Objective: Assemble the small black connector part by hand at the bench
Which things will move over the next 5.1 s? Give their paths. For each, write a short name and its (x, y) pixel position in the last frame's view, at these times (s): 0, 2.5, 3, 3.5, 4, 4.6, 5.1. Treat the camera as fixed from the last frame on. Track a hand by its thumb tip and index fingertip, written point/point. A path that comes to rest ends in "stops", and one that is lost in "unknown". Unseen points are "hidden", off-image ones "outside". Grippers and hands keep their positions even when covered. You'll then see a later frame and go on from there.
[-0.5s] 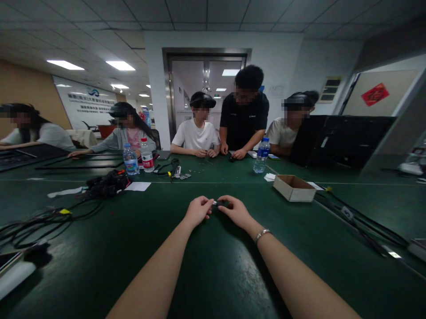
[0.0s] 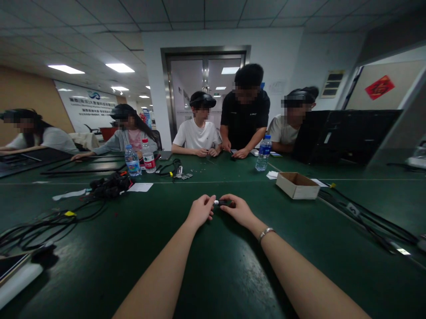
small black connector collar: (220, 203) hidden hidden hidden hidden (362, 245) (304, 227)
black tapered connector shell: (226, 203) hidden hidden hidden (400, 252) stops
right hand: (221, 207)/(220, 201) (371, 234)/(385, 246) (377, 235)/(387, 245) (375, 234)/(386, 242) (261, 224)/(255, 215) (234, 204)/(230, 207) (301, 201)/(301, 207)

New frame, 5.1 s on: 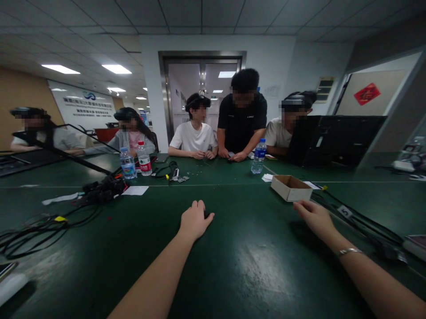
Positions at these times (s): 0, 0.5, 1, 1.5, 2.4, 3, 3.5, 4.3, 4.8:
small black connector collar: (296, 230) (253, 217) (217, 206) (213, 208) stops
left hand: (214, 214)/(205, 212) (211, 213)/(208, 207) (205, 209)/(208, 208) (206, 210)/(208, 202) (209, 208)/(208, 204) stops
right hand: (294, 203)/(295, 209) (208, 211)/(209, 213) (214, 211)/(213, 207) (214, 214)/(213, 207) (213, 215)/(212, 209) (212, 215)/(211, 209) (309, 254)/(318, 257) (333, 226)/(339, 226) (262, 210)/(261, 208)

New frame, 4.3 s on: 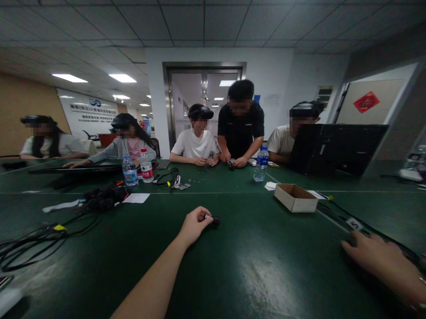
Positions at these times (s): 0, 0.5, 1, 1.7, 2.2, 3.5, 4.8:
left hand: (212, 219)/(210, 216) (212, 220)/(211, 216) (213, 220)/(210, 216) (215, 217)/(214, 214) (213, 214)/(213, 213) (213, 218)/(213, 214) (213, 209)/(212, 217)
right hand: (342, 240)/(348, 240) (266, 221)/(266, 219) (215, 223)/(213, 218) stops

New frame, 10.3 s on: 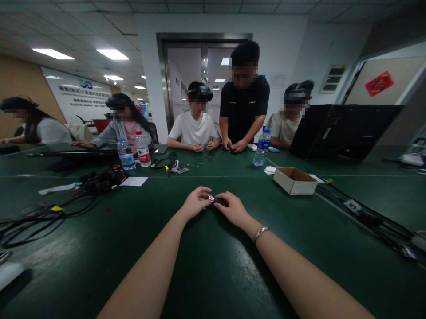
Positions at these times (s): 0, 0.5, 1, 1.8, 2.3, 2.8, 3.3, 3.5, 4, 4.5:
left hand: (213, 202)/(211, 192) (213, 197)/(212, 195) (214, 202)/(213, 196) (216, 200)/(213, 198) (213, 197)/(212, 194) (215, 197)/(212, 201) (213, 194)/(212, 192) (213, 195)/(211, 199) (213, 196)/(213, 192) (211, 191)/(209, 202)

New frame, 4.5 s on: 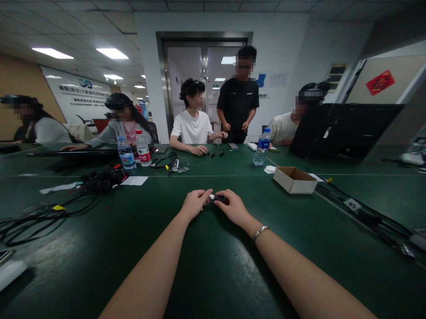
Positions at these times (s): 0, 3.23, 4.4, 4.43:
black tapered connector shell: (222, 199) (328, 190) hidden hidden
left hand: (211, 190)/(209, 201) (108, 211)/(110, 205) (213, 208)/(210, 195) (212, 206)/(209, 194)
right hand: (216, 202)/(215, 197) (323, 198)/(321, 193) unknown

